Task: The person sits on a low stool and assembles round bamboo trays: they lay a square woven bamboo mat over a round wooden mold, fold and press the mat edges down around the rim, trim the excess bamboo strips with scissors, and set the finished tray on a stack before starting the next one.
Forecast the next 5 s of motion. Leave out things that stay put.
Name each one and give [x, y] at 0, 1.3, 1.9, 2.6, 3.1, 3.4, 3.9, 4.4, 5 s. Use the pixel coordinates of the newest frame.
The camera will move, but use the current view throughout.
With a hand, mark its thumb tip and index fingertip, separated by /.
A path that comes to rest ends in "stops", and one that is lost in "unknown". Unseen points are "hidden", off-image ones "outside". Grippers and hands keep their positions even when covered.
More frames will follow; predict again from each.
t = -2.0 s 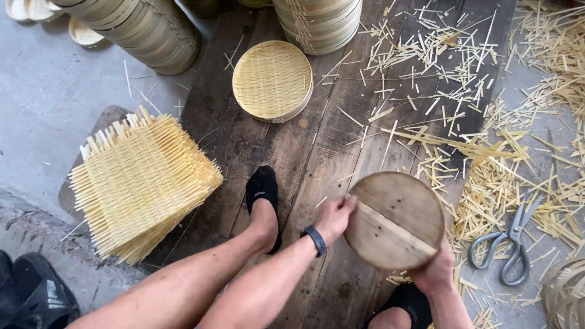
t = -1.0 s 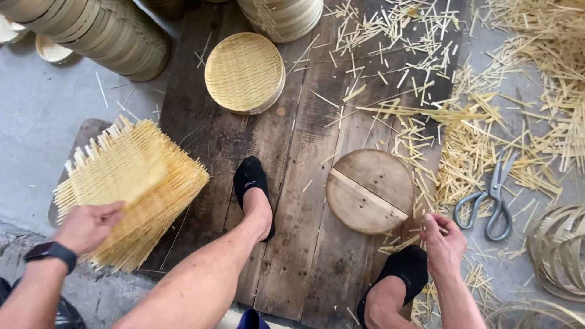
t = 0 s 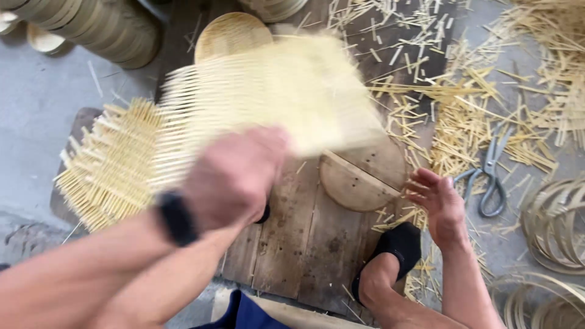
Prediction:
woven bamboo mat (tray base): [270, 105] [367, 166] [366, 174] [372, 158] stops
thin bamboo hoop: hidden hidden outside [430, 253] [397, 187] [402, 113] [377, 142] [367, 164] [368, 166]
left hand: [277, 152]/[279, 145] [352, 213]/[379, 180] [356, 216]/[379, 179] [400, 128]/[412, 175] [369, 112]/[388, 140] [328, 103]/[341, 111] [327, 100]/[337, 116] [327, 158]/[324, 158] [327, 161]/[324, 157]
right hand: [438, 179]/[418, 172] [412, 175]/[427, 168] [560, 241]/[560, 243] [419, 183]/[418, 173] [414, 132]/[423, 117] [490, 126]/[459, 135] [429, 144]/[427, 147] [410, 170]/[419, 158] [412, 171]/[419, 168]

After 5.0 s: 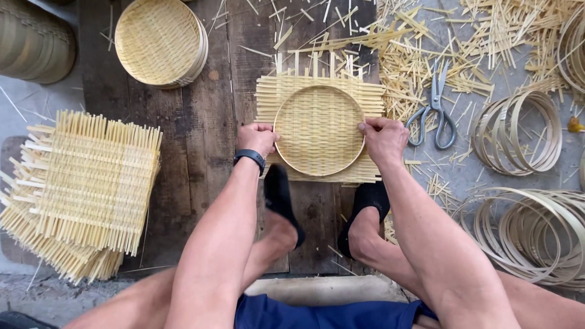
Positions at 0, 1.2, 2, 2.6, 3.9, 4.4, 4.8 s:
woven bamboo mat (tray base): [319, 128] [314, 87] [316, 87] [342, 65] [352, 101] [352, 107] [351, 107]
thin bamboo hoop: [319, 131] [323, 121] [319, 125] [328, 93] hidden hidden hidden
large metal scissors: [435, 108] [435, 108] [435, 108] [435, 108] [376, 135] [370, 122] [367, 118]
left hand: [278, 135]/[274, 132] [315, 89]/[313, 75] [316, 80]/[311, 90] [327, 88]/[321, 65] [330, 143]/[329, 102] [325, 146]/[338, 108] [310, 142]/[339, 115]
right hand: [361, 125]/[367, 120] [297, 170]/[299, 119] [333, 84]/[330, 85] [466, 93]/[471, 114] [380, 148]/[398, 136] [379, 127]/[397, 120] [379, 124]/[396, 116]

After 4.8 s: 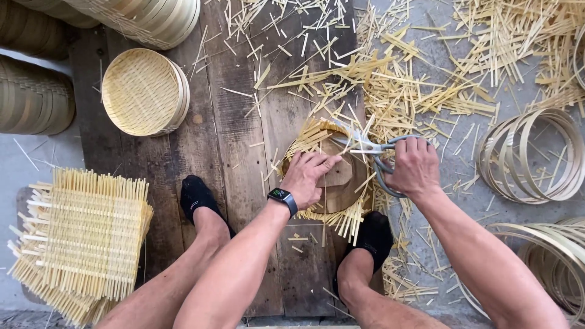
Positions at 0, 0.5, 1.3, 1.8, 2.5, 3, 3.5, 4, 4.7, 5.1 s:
round wooden mold: [335, 174] [325, 171] [320, 171] [319, 171] [325, 172] [315, 173] [318, 171] [318, 173] [317, 178] [321, 175]
woven bamboo mat (tray base): [329, 174] [321, 169] [318, 171] [317, 169] [322, 171] [315, 171] [318, 171] [318, 173] [317, 178] [321, 175]
large metal scissors: [375, 151] [374, 149] [373, 146] [378, 150] [372, 151] [381, 157] [382, 153] [385, 158] [375, 156] [431, 130]
left hand: [309, 185]/[338, 156] [339, 187]/[331, 156] [335, 182]/[312, 140] [323, 188]/[311, 148] [311, 192]/[326, 157] [339, 195]/[331, 165] [340, 191]/[335, 162] [332, 188]/[319, 142] [318, 194]/[333, 153] [334, 183]/[311, 150]
right hand: [388, 159]/[408, 149] [397, 158]/[406, 151] [387, 156]/[402, 148] [399, 164]/[411, 153] [391, 165]/[397, 153] [396, 159]/[404, 161] [395, 160]/[406, 157] [396, 161]/[407, 155] [391, 160]/[404, 157] [406, 151]/[424, 156]

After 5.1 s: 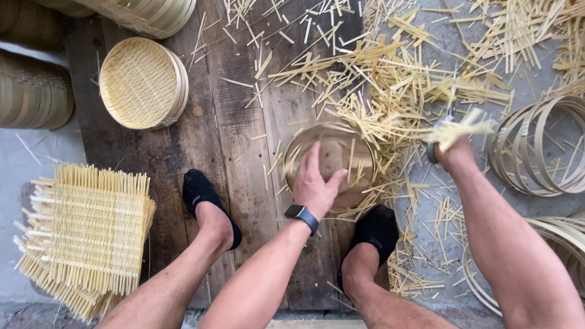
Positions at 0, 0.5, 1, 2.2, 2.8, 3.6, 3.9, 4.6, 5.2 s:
round wooden mold: [330, 168] [348, 177] [344, 176] [332, 172] [380, 182] [354, 173] [356, 179] [369, 178] [372, 178]
woven bamboo mat (tray base): [330, 168] [346, 178] [342, 177] [333, 170] [320, 174] [247, 95] [146, 75] [153, 80] [133, 83]
large metal scissors: [446, 123] [454, 134] stops
left hand: [344, 177]/[320, 142] [348, 134]/[338, 134] [328, 133]/[319, 130] [298, 187]/[299, 184] [276, 158]/[294, 170] [248, 151]/[256, 139] [165, 120]/[166, 106] [172, 127]/[172, 114] [164, 121]/[166, 109]
right hand: [419, 145]/[438, 150] [385, 167]/[389, 165] [385, 167]/[389, 168] [366, 190]/[375, 196] [403, 180]/[384, 177] [387, 177]/[367, 171] [417, 175]/[385, 175] [414, 181]/[404, 179] [416, 180]/[407, 179]

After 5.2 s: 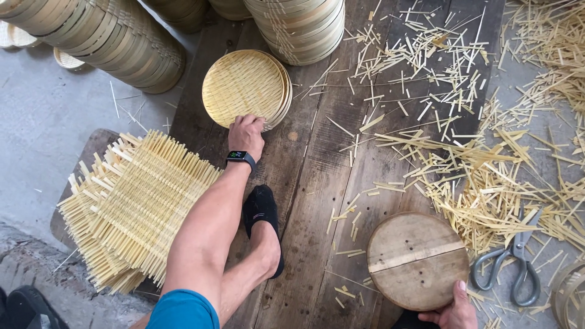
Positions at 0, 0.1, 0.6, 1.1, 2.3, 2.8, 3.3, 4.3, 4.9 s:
round wooden mold: [418, 261] [418, 262] [420, 263] [420, 257] [420, 257] [420, 257] [420, 257] [420, 257] [402, 240]
woven bamboo mat (tray base): [243, 89] [246, 89] [248, 89] [259, 86] [253, 86] [258, 88] [258, 88] [270, 95] [270, 95]
square woven bamboo mat: [149, 203] [149, 203] [149, 203] [149, 203] [149, 203] [149, 203] [149, 203] [169, 191] [267, 123]
left hand: [257, 131]/[264, 122] [257, 130]/[263, 121] [257, 128]/[262, 122] [220, 105]/[209, 113] [211, 101]/[204, 98] [219, 106]/[214, 105] [214, 105]/[213, 103] [220, 213]/[191, 172] [339, 233]/[342, 218]
right hand: [461, 282]/[444, 276] [461, 282]/[445, 275] [464, 285]/[447, 277] [459, 242]/[466, 223] [291, 74]/[290, 67] [293, 70]/[291, 65] [294, 69]/[292, 66] [413, 190]/[421, 176] [436, 260]/[446, 246]

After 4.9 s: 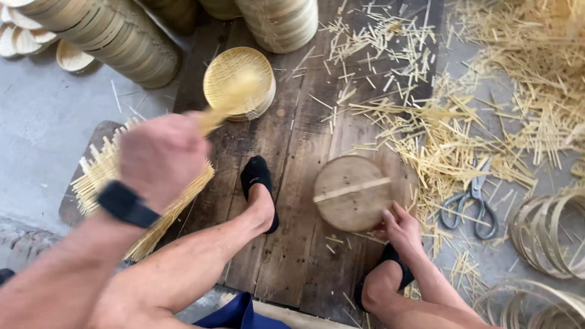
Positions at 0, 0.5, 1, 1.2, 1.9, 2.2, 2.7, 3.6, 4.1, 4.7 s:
round wooden mold: [353, 193] [364, 207] [386, 234] [386, 234] [386, 234] [386, 234] [386, 234] hidden hidden hidden
square woven bamboo mat: [224, 102] [359, 190] [366, 177] [375, 170] [359, 184] [360, 183] [362, 171] [148, 192] stops
square woven bamboo mat: hidden [359, 193] [366, 181] [378, 175] [360, 188] [362, 188] [373, 225] [357, 188] [359, 192] [361, 186]
left hand: [296, 188]/[298, 176] [344, 237]/[356, 205] [347, 219]/[354, 211] [360, 213]/[362, 206] [333, 233]/[340, 196] [322, 229]/[337, 196] [327, 213]/[339, 204] [305, 179]/[288, 152] [325, 193]/[319, 184] [326, 186]/[322, 180]
right hand: [386, 210]/[395, 199] [405, 213]/[397, 206] [432, 203]/[409, 199] [453, 204]/[412, 194] [405, 219]/[398, 213] [407, 218]/[398, 214] [435, 220]/[405, 213] [391, 201]/[396, 192] [394, 206]/[399, 197] [397, 201]/[402, 197]

